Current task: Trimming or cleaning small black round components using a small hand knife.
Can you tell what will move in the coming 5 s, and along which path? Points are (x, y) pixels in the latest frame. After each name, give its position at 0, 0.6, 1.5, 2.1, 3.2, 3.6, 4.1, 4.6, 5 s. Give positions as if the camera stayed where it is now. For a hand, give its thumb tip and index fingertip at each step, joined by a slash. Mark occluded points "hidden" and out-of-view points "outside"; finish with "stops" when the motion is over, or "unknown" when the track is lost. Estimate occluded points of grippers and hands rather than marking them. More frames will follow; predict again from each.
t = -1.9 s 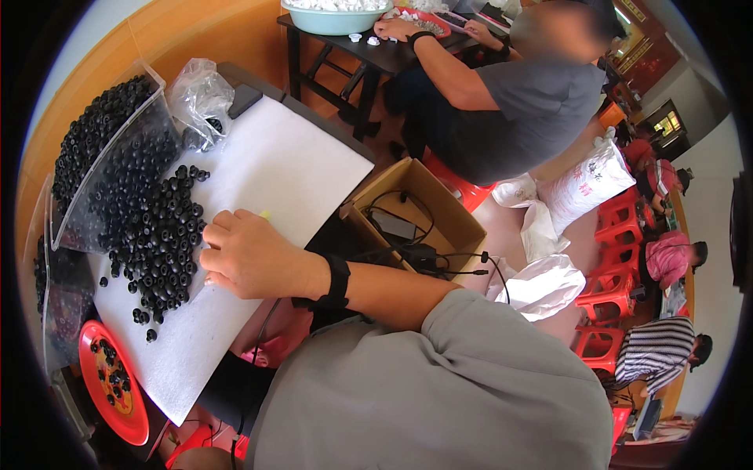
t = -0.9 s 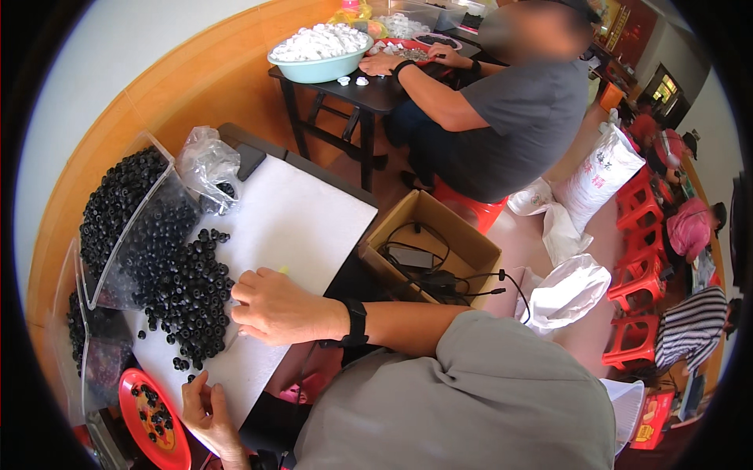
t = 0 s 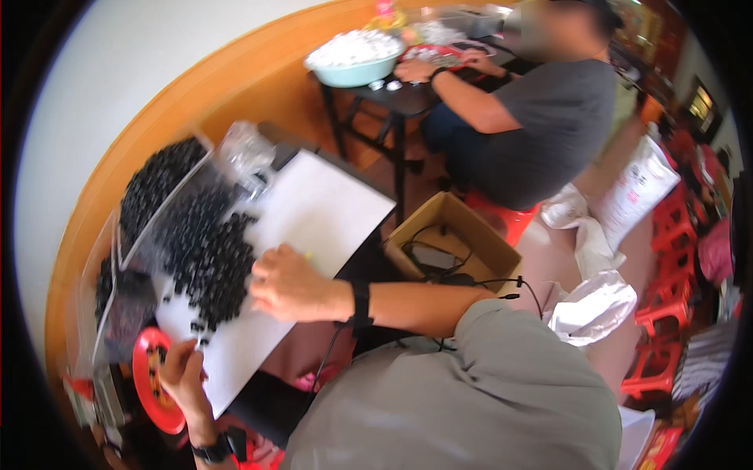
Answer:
small knife with yellow handle: (280, 286) (278, 309) (278, 309) (263, 323) (256, 300) (254, 306) (253, 299) (257, 276) (331, 237)
left hand: (198, 353)/(197, 343) (187, 366)/(186, 357) (178, 363)/(176, 354) (188, 395)/(185, 386) (176, 376)/(168, 366) (172, 371)/(166, 359) (168, 353)/(166, 343) (159, 289)/(146, 278) (226, 237)/(215, 234)
right hand: (261, 303)/(269, 295) outside unknown

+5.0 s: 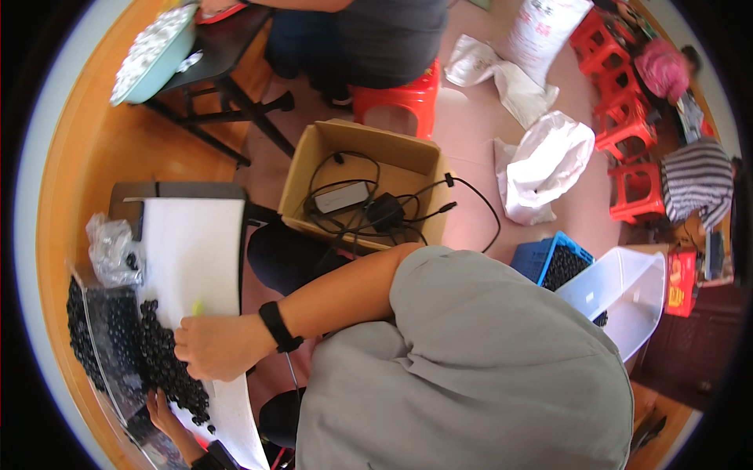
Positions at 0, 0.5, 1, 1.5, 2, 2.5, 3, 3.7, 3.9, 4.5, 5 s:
small knife with yellow handle: (201, 344) (239, 314) (252, 328) (257, 329) (248, 331) (247, 346) (238, 335) (219, 329) (215, 388) (228, 437) (237, 455)
small black round component: (224, 463) (224, 463) (224, 463) (224, 463) (224, 463) (224, 463) (224, 463) (224, 463) (224, 463) (231, 465) outside
left hand: (156, 387)/(150, 384) (175, 374)/(170, 372) (194, 399)/(176, 384) (195, 401)/(178, 383) (179, 402)/(173, 387) (181, 399)/(175, 381) (182, 408)/(175, 391) (209, 412)/(196, 403) (223, 458)/(214, 452) outside outside
right hand: (210, 372)/(210, 362) (251, 349)/(244, 335) (280, 370)/(262, 363) (285, 373)/(266, 364) (273, 379)/(255, 368) (275, 402)/(265, 389) (260, 371)/(246, 362) (215, 361)/(212, 355) (211, 418)/(207, 416) outside outside

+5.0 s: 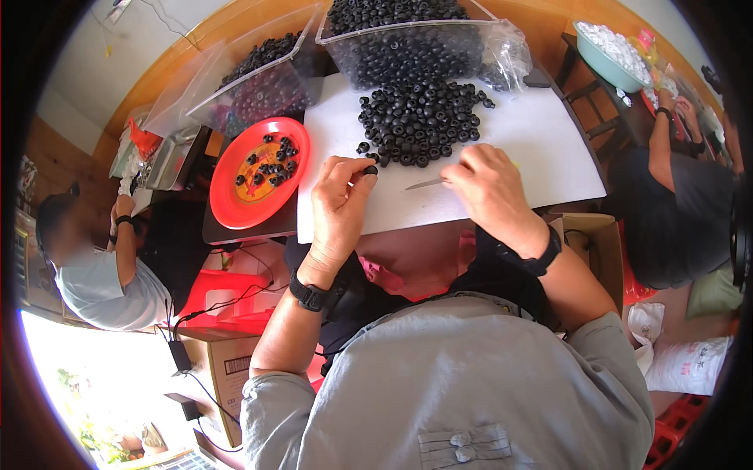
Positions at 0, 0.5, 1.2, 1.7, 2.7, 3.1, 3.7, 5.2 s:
small knife with yellow handle: (456, 177) (465, 162) (464, 160) (470, 157) (462, 157) (464, 173) (462, 162) (458, 171)
small black round component: (369, 172) (399, 165) (414, 161) (424, 159) (420, 160) (421, 161) (420, 165) (410, 174)
left hand: (371, 179)/(371, 164) (393, 165)/(405, 157) (408, 159)/(421, 145) (417, 158)/(428, 144) (415, 159)/(426, 142) (416, 162)/(427, 145) (415, 168)/(426, 150) (405, 175)/(417, 158)
right hand: (451, 182)/(455, 178) (447, 156)/(464, 164) (447, 154)/(469, 164) (452, 152)/(474, 161) (447, 152)/(469, 161) (447, 168)/(471, 173) (447, 157)/(470, 165) (442, 167)/(460, 171)

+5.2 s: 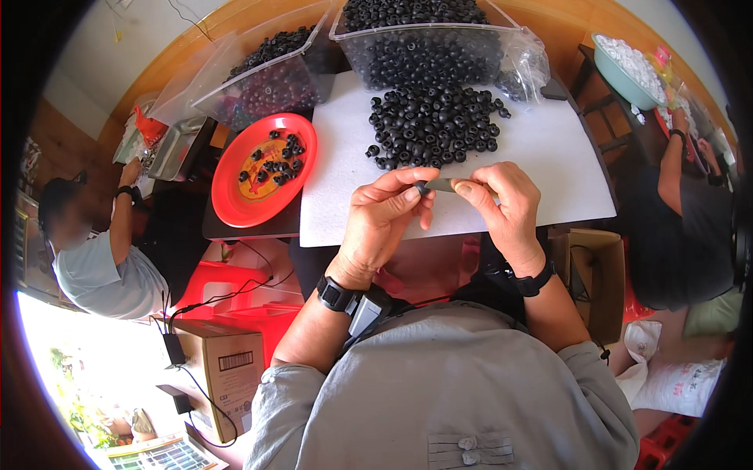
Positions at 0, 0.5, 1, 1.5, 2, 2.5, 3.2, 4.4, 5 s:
small knife with yellow handle: (473, 188) (470, 185) (476, 188) (467, 192) (540, 143) (543, 151) (552, 149) (547, 155) (547, 155)
small black round component: (421, 188) (420, 190) (405, 192) hidden hidden hidden hidden hidden hidden
left hand: (416, 188)/(431, 170) (415, 192)/(428, 171) (395, 195)/(404, 173) (335, 166)/(336, 146) (394, 174)/(395, 157) (390, 186)/(390, 165) (381, 168)/(381, 150) (394, 135)/(394, 112) (433, 125)/(433, 99)
right hand: (457, 183)/(476, 188) (455, 181)/(472, 183) (460, 189)/(477, 191) (477, 197)/(491, 199) (548, 142)/(552, 142) (551, 150)/(556, 149) (556, 139)/(559, 141) (584, 89)/(591, 89) (559, 50)/(568, 44)

